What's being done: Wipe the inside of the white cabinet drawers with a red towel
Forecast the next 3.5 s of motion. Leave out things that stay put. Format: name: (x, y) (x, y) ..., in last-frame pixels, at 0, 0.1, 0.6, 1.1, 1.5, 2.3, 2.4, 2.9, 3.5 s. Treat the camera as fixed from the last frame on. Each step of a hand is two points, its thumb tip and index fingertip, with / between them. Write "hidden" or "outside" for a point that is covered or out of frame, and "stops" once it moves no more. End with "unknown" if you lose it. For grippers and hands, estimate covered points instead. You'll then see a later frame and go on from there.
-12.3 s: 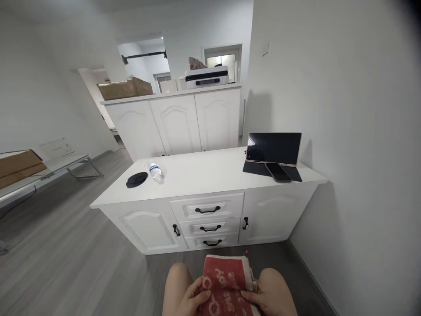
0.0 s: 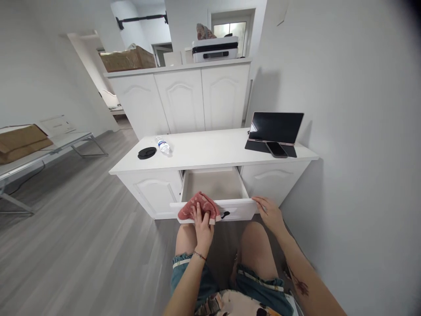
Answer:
red patterned towel: (199, 208) (206, 208) (239, 213) (238, 220) (217, 224) (191, 218) (198, 214) (223, 215) (245, 216)
left hand: (208, 219)/(211, 211) (213, 219)/(217, 212) (244, 223)/(248, 222) (242, 229)/(246, 223) (215, 230)/(222, 224) (188, 227)/(197, 221) (198, 225)/(205, 219) (219, 227)/(229, 222) (246, 233)/(254, 228)

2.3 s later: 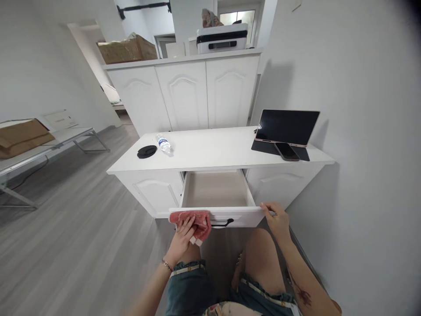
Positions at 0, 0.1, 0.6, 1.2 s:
red patterned towel: (192, 224) (200, 220) (226, 222) (251, 227)
left hand: (188, 233)/(198, 228) (199, 232)/(207, 226) (222, 235)/(233, 230) (252, 247)/(262, 241)
right hand: (263, 204)/(262, 210) (262, 204)/(262, 210) (262, 204)/(262, 210) (272, 205)/(262, 205)

